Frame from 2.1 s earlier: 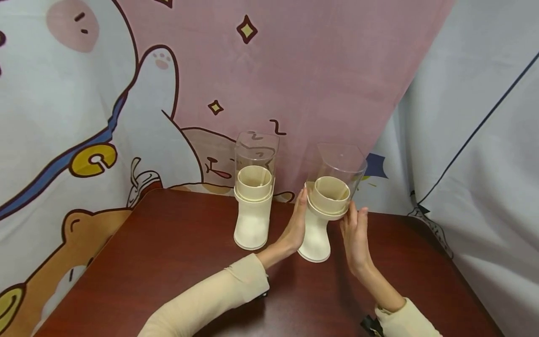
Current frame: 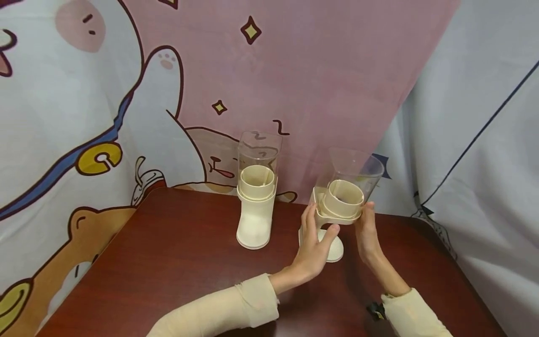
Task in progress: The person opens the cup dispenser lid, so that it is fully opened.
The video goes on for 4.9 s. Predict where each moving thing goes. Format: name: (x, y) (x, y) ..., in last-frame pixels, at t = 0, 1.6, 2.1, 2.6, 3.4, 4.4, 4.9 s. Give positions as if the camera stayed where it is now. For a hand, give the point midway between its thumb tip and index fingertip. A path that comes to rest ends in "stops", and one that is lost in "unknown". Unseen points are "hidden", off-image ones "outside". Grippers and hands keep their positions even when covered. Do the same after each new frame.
cream cup dispenser stand: (334, 215) (327, 246) (321, 270) (321, 277) stops
clear plastic dispenser lid: (352, 179) (348, 204) (342, 230) (340, 236) (338, 235) (341, 235) (343, 237)
left hand: (332, 212) (329, 222) (324, 246) (317, 261) (316, 266) (317, 269) (318, 270)
right hand: (369, 195) (349, 229) unknown

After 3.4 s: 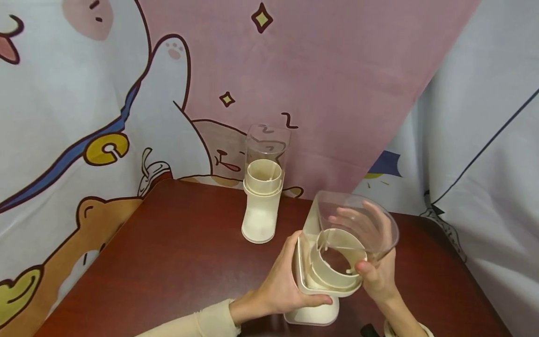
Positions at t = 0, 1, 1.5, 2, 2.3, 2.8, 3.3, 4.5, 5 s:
clear plastic dispenser lid: (349, 235) (353, 235) (355, 237) (356, 237) (356, 237) (355, 233) (356, 234) (359, 238) (364, 234)
right hand: (366, 229) (371, 230) (375, 234) (377, 234) (378, 234) (376, 229) (376, 231) (383, 239) (392, 232)

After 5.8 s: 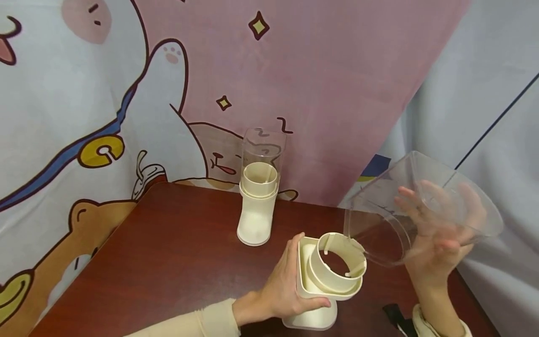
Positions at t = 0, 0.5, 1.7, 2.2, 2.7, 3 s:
clear plastic dispenser lid: (421, 210) (442, 197) (429, 213) (414, 221) (411, 221) (410, 220)
right hand: (456, 213) (481, 195) (455, 203) (432, 213) (425, 216) (426, 220)

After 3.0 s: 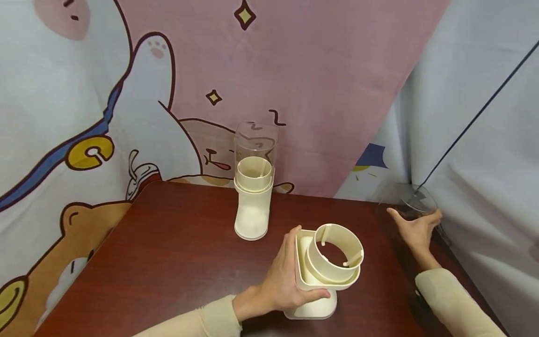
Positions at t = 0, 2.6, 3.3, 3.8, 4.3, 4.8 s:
left hand: (321, 261) (323, 252) (319, 247) (312, 227) (304, 216) (316, 217)
right hand: (422, 208) (361, 235) (352, 226) (358, 229) (357, 220) (350, 223)

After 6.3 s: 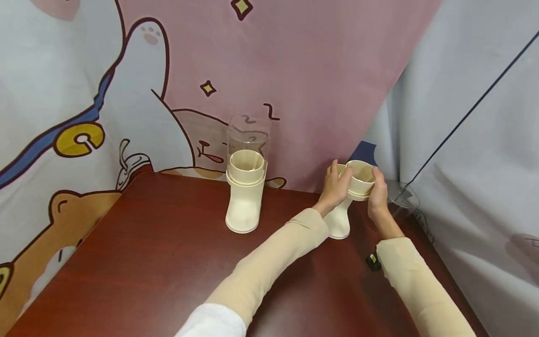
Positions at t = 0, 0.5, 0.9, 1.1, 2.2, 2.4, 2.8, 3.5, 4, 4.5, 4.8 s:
left hand: (350, 161) (351, 159) (344, 160) (334, 165) (310, 202) (306, 207) (286, 220) (246, 221) (217, 206) (206, 188) unknown
right hand: (378, 169) (379, 167) (380, 168) (387, 171) (385, 210) (382, 213) (370, 220) (353, 216) (339, 207) (310, 185) (298, 177)

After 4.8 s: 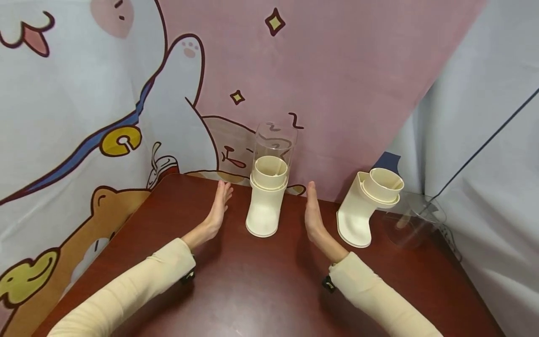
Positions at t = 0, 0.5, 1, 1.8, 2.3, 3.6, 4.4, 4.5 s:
cream cup dispenser with clear lid: (269, 181) (270, 181) (272, 183) (272, 182) (276, 182) (277, 180) (280, 193) (281, 195)
right hand: (319, 183) (305, 171) (296, 169) (300, 180) unknown

